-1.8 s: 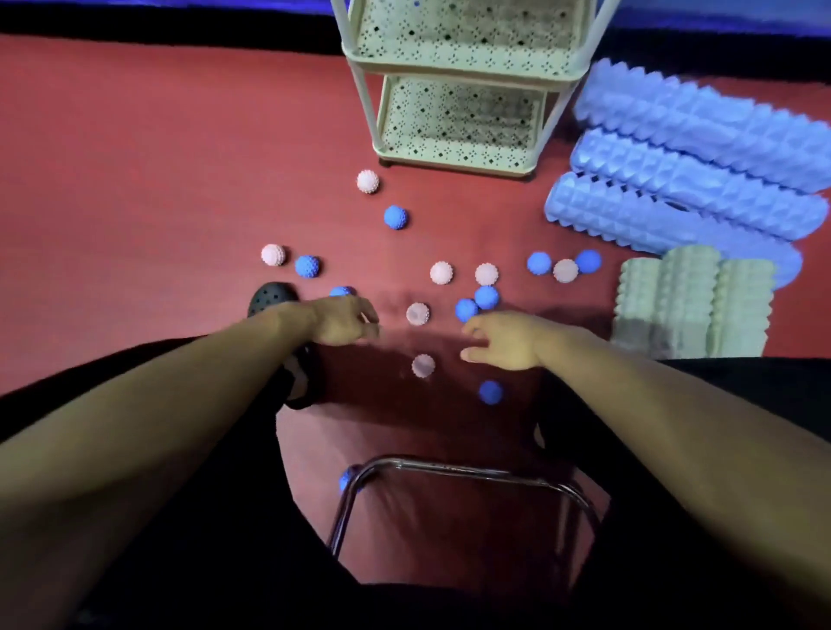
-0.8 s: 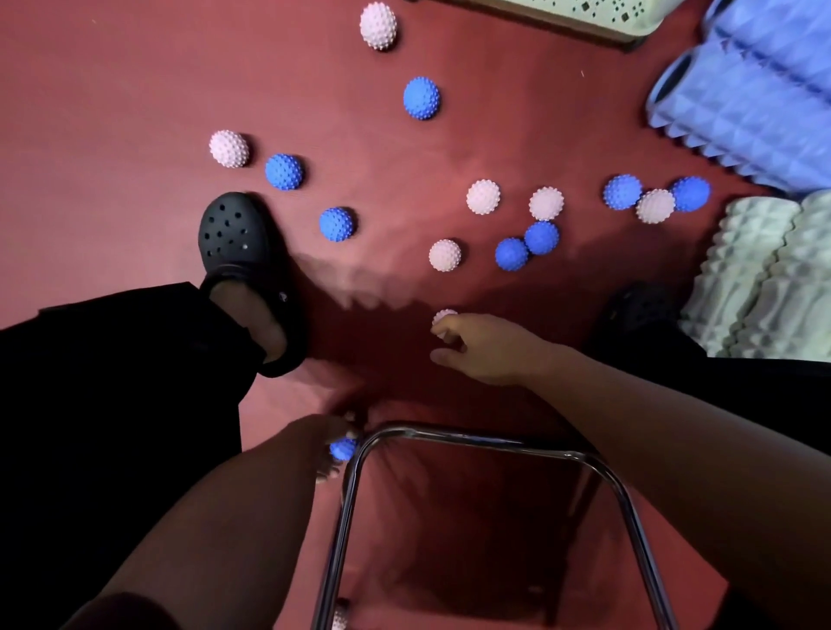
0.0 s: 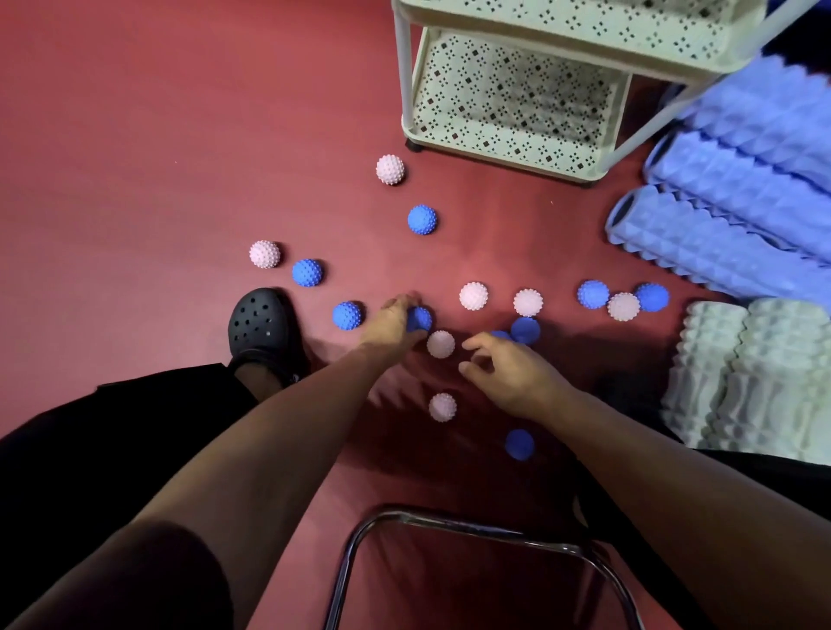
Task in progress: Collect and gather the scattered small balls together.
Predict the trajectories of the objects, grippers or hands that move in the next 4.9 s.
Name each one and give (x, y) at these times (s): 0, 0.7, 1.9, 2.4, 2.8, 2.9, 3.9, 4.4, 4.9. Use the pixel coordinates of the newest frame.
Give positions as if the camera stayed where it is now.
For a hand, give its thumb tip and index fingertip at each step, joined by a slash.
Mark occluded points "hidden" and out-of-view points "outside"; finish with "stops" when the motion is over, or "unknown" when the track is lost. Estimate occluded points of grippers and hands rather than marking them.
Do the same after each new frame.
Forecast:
pink spiky ball: outside outside outside outside outside outside hidden (554, 365) (482, 326)
left hand: (422, 338)/(413, 306) (96, 196)/(97, 165) unknown
right hand: (460, 365)/(463, 345) (196, 271)/(206, 216) unknown

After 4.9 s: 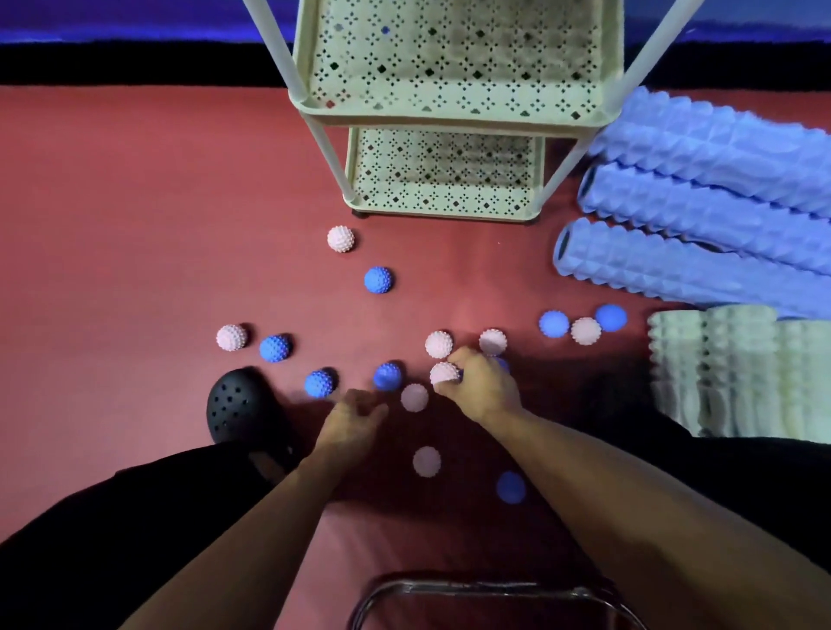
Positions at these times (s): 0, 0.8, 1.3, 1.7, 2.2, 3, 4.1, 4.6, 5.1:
pink spiky ball: (426, 461) (427, 461) (436, 412) (404, 357) (419, 364) stops
blue spiky ball: (510, 487) (506, 484) (491, 438) (465, 363) (462, 360) hidden (458, 362) stops
blue spiky ball: (319, 383) (319, 383) (319, 383) (319, 383) (319, 383) (316, 380) (410, 337) stops
blue spiky ball: (378, 279) (378, 279) (378, 279) (378, 279) (378, 279) (378, 279) (461, 326) stops
pink spiky ball: (340, 238) (340, 238) (340, 238) (340, 238) (340, 238) (340, 238) (340, 238) (340, 238) (356, 256)
left hand: (386, 408)/(375, 416) (437, 468)/(418, 456) (447, 414)/(431, 408) (413, 360)/(401, 344) (415, 375)/(414, 356) (330, 382)/(304, 368) (413, 343)/(403, 324) (295, 318)/(272, 303) (295, 355)/(274, 334)
right hand: (442, 380)/(450, 365) (488, 487)/(504, 461) (484, 449)/(494, 432) (464, 366)/(471, 359) (471, 362)/(488, 329) (397, 327)/(393, 290) (457, 329)/(455, 313) (355, 271)/(343, 237) (359, 264)/(351, 258)

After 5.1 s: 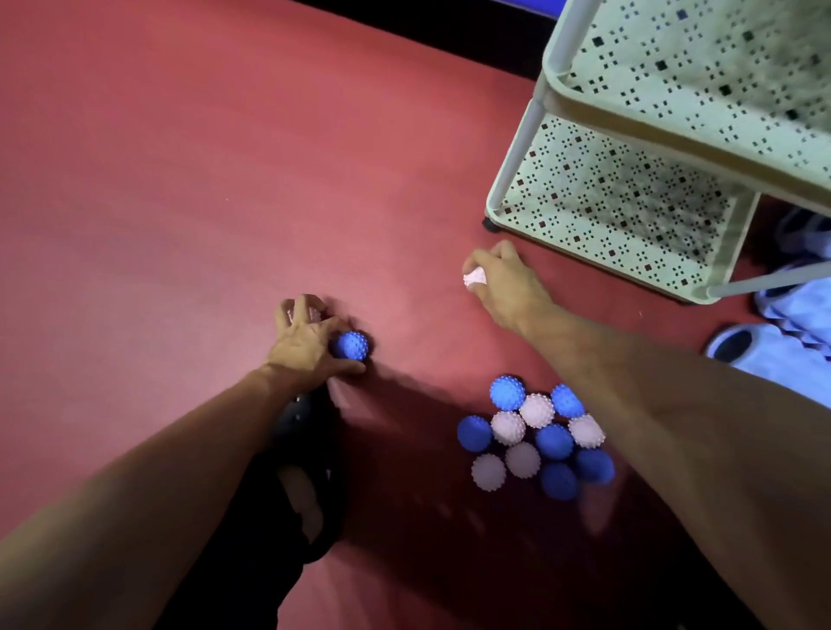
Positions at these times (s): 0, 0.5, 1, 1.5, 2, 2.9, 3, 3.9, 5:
pink spiky ball: (475, 275) (542, 366) (542, 375) stops
blue spiky ball: (351, 346) (468, 375) (474, 379) (495, 386) (486, 386) (480, 381) (482, 381) (470, 374) hidden
pink spiky ball: (304, 316) hidden hidden hidden (456, 414) stops
blue spiky ball: (687, 436) (687, 436) (687, 436) (687, 436) (686, 438) (605, 391) (606, 393) (608, 402) (608, 402)
pink spiky ball: (721, 457) (721, 457) (721, 457) hidden hidden (611, 424) (612, 424) (626, 436) (626, 436)
blue spiky ball: (756, 452) (756, 452) (756, 452) (756, 452) hidden hidden hidden (606, 362) (590, 374)
left hand: (369, 366)/(348, 330) (495, 388)/(461, 390) (484, 397)/(465, 358) (517, 388)/(488, 360) (602, 413)/(570, 382) (503, 380)/(486, 359) (506, 382)/(491, 360) (504, 382)/(480, 351) (648, 390)/(611, 323)
right hand: (475, 286)/(469, 276) (547, 371)/(540, 354) (547, 383)/(533, 355) (666, 422)/(679, 392) (681, 459)/(690, 418) (607, 400)/(611, 378) (612, 406)/(609, 386) (602, 368)/(606, 341) (779, 420)/(785, 363)

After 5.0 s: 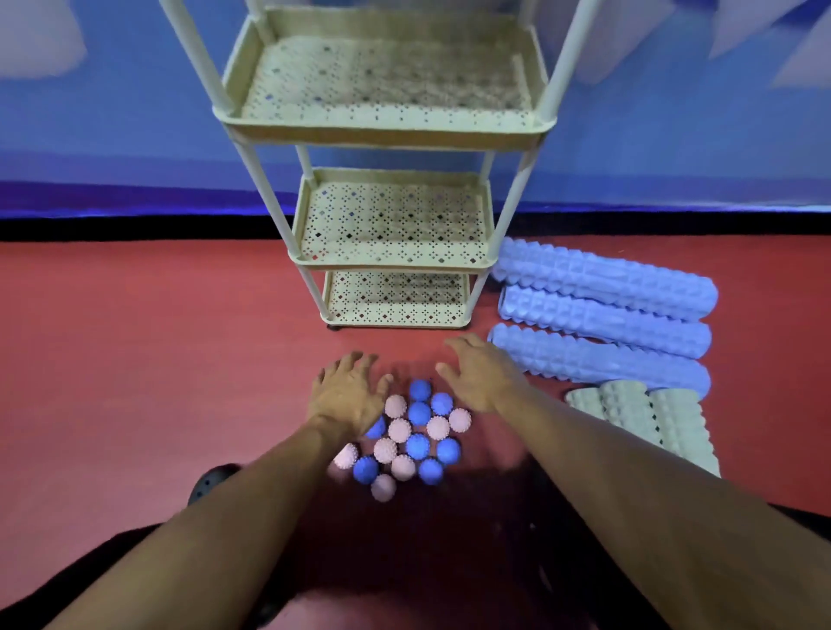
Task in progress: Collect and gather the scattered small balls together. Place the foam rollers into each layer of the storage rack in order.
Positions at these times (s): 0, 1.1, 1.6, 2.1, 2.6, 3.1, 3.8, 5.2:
slim blue foam roller: (600, 362) (600, 362) (600, 362) (600, 362) (603, 366) (607, 359) (678, 317) (482, 358)
left hand: (389, 373)/(374, 351) (672, 460)/(598, 360) (644, 385)/(591, 316) (562, 326)/(538, 298) (530, 362)/(521, 327) (554, 363)/(536, 325) (555, 360)/(525, 281) (236, 412)/(198, 349)
right hand: (439, 362)/(447, 337) (807, 453)/(772, 364) (764, 385)/(742, 331) (644, 335)/(646, 309) (567, 362)/(569, 335) (583, 366)/(583, 328) (721, 374)/(725, 267) (682, 348)/(659, 376)

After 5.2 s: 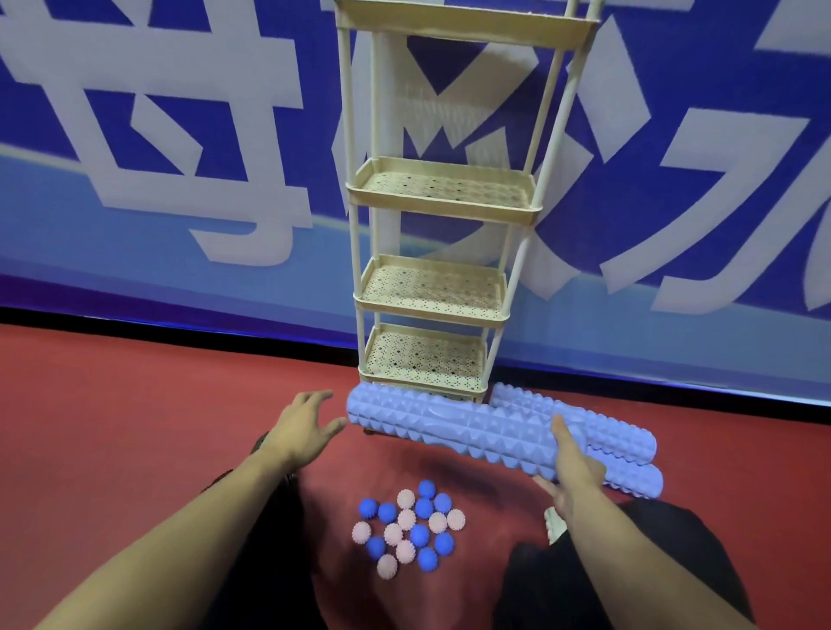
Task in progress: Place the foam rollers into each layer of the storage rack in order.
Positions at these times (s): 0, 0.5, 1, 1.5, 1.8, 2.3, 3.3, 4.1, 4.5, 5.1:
slim blue foam roller: (465, 429) (467, 428) (429, 410) (411, 405) (409, 397) (395, 392) (422, 392) stops
thick blue foam roller: (574, 421) (574, 421) (574, 421) (574, 421) (574, 421) (574, 421) (574, 421) (569, 419) (575, 433) (514, 397)
left hand: (344, 422)/(328, 395) (390, 414)/(369, 419) (425, 409)/(417, 426) (430, 410)/(431, 420) (430, 407)/(419, 412) (423, 399)/(415, 407) (437, 427)/(426, 410) (470, 438)/(462, 426) (467, 446)/(457, 435) (461, 423)/(448, 398)
right hand: (550, 416)/(557, 445) (517, 428)/(534, 470) (479, 417)/(477, 429) (460, 418)/(460, 426) (447, 424)/(461, 421) (439, 432)/(473, 407) (448, 439)/(479, 408) (518, 430)/(536, 391) (528, 435)/(540, 405) (498, 419)/(533, 386)

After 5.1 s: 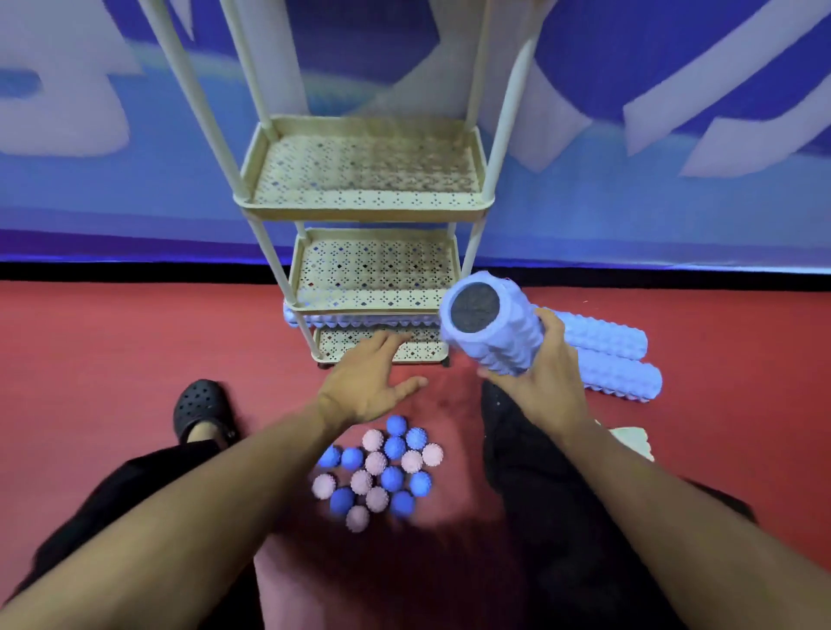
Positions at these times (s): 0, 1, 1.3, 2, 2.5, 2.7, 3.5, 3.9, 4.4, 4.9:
thick blue foam roller: (500, 327) (351, 397) (340, 383) (398, 372) (385, 338) (365, 331) (350, 319) (335, 312) stops
left hand: (427, 379)/(407, 338) (334, 439)/(344, 361) (321, 418)/(341, 353) (336, 379)/(314, 359) (386, 341)/(371, 355) (392, 327)/(399, 341) (376, 323)/(379, 330) (363, 320)/(354, 321) (378, 340)/(362, 333) (305, 355)/(299, 340)
right hand: (479, 369)/(528, 315) (436, 386)/(531, 374) (416, 436)/(422, 354) (432, 423)/(446, 395) (413, 372)/(431, 335) (394, 367)/(413, 338) (419, 353)/(453, 324) (415, 348)/(438, 324) (412, 344)/(434, 320) (410, 338)/(428, 312)

